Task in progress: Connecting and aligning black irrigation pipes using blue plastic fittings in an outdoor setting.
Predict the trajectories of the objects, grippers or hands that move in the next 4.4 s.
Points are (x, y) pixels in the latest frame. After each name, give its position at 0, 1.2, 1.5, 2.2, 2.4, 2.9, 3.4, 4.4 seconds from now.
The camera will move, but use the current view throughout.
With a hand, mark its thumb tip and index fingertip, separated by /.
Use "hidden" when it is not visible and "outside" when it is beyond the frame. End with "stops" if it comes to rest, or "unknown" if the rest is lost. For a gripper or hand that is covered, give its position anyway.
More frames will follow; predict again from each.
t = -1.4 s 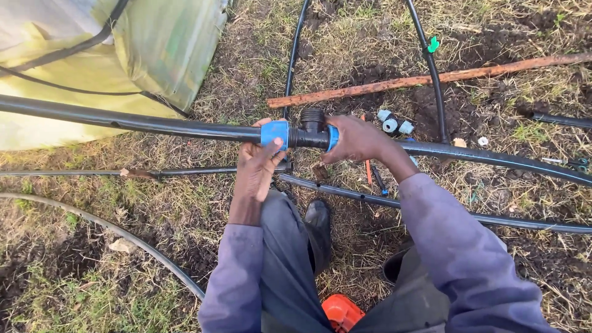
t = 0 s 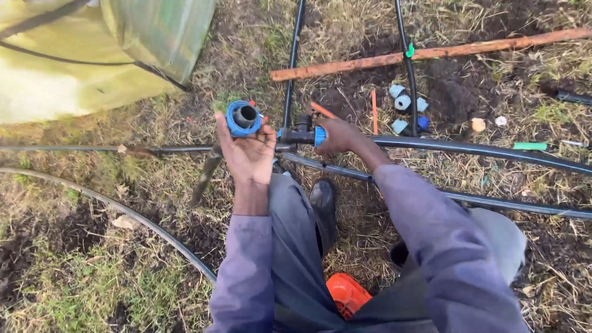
thick black irrigation pipe: (245, 115) (209, 40) (257, 47) (287, 52) (297, 54) (331, 55) (313, 61) (341, 102)
blue compression nut: (242, 120) (307, 139) (321, 149) (330, 145) (335, 145) (354, 156) (348, 156) (360, 193)
black tee fitting with blue nut: (303, 135) (306, 167) stops
black pipe with green end cap: (472, 151) (477, 175) stops
left hand: (213, 118)/(241, 113) (262, 94)/(289, 82) (280, 57)/(295, 75) (319, 67)/(317, 73) (327, 69)/(322, 73) (360, 72)/(357, 73) (337, 79)/(329, 76) (358, 58)/(361, 61)
right hand: (313, 155)/(314, 131) (297, 141)/(294, 116) (313, 143)/(300, 141) (319, 153)/(332, 134) (321, 153)/(339, 132) (349, 155)/(344, 150) (333, 164)/(338, 150) (356, 194)/(345, 178)

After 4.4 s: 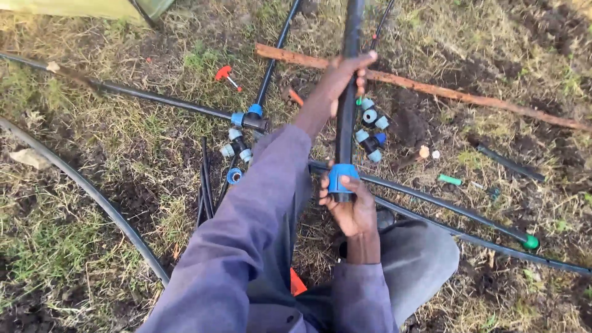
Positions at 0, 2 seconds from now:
thick black irrigation pipe: (348, 93) (321, 116)
blue compression nut: (343, 179) (354, 196)
left hand: (375, 58)/(372, 62) (298, 53)/(297, 59)
right hand: (341, 179)/(330, 164) (371, 188)/(351, 186)

